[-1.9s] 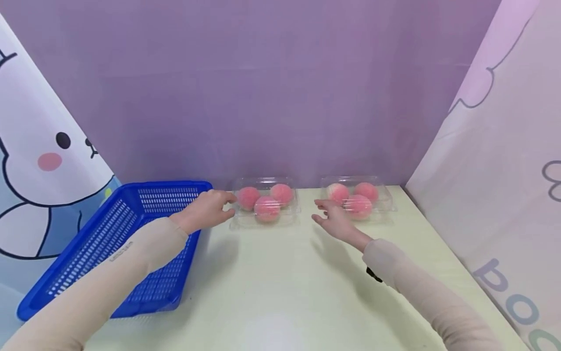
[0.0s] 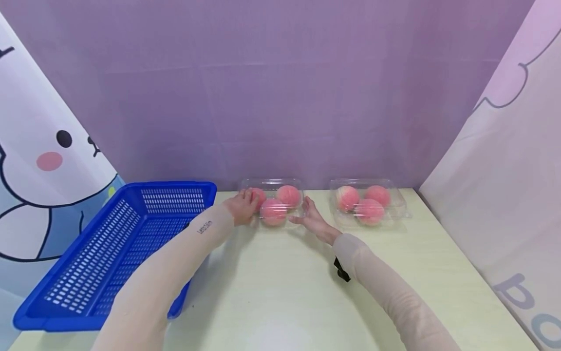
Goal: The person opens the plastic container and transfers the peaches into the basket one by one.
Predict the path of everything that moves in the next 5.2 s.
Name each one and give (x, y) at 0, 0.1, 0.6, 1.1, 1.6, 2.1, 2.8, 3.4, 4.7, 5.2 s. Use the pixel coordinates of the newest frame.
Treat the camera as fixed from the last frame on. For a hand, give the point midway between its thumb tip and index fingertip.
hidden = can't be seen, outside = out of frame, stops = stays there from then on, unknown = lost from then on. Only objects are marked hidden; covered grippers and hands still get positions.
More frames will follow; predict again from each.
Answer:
left hand: (254, 206) (253, 205) (251, 206) (253, 205) (277, 205) (285, 205) stops

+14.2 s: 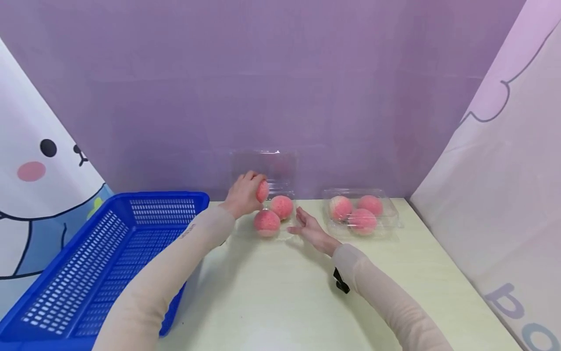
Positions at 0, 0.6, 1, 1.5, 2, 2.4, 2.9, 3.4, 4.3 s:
pink peach: (260, 191) (250, 197) (235, 203) (197, 203) (167, 216) (157, 220) (151, 223) (146, 231) (146, 229)
left hand: (264, 193) (254, 200) (238, 204) (201, 203) (171, 218) (157, 222) (151, 223) (148, 231) (149, 229)

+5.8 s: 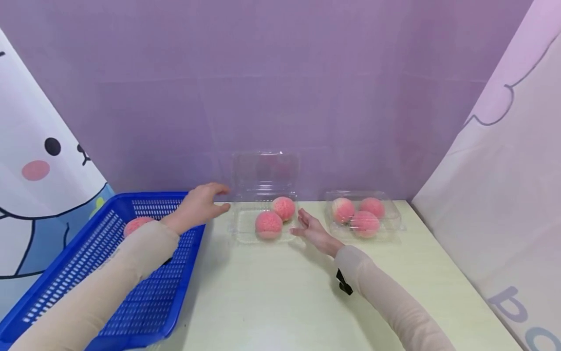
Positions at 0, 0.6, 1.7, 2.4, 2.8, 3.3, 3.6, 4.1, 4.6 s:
pink peach: (268, 225) (268, 225) (267, 219) (266, 220) (267, 220) (267, 210) (262, 204) (261, 208) (246, 216)
left hand: (228, 199) (272, 214) (270, 219) (269, 220) (270, 218) (269, 213) (265, 207) (264, 212) (249, 219)

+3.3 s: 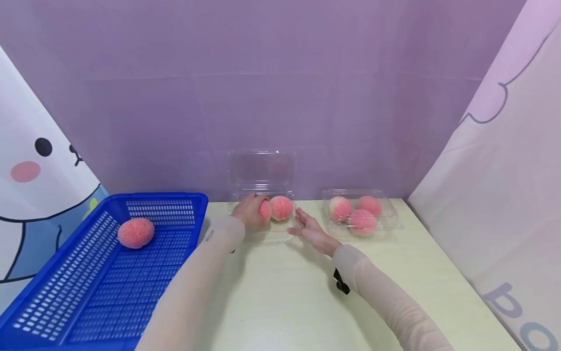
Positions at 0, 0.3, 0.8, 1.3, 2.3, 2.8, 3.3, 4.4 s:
pink peach: (264, 211) (259, 204) (257, 208) (242, 217) (175, 209) (175, 226) stops
left hand: (266, 213) (262, 207) (261, 213) (246, 220) (178, 210) (177, 226) stops

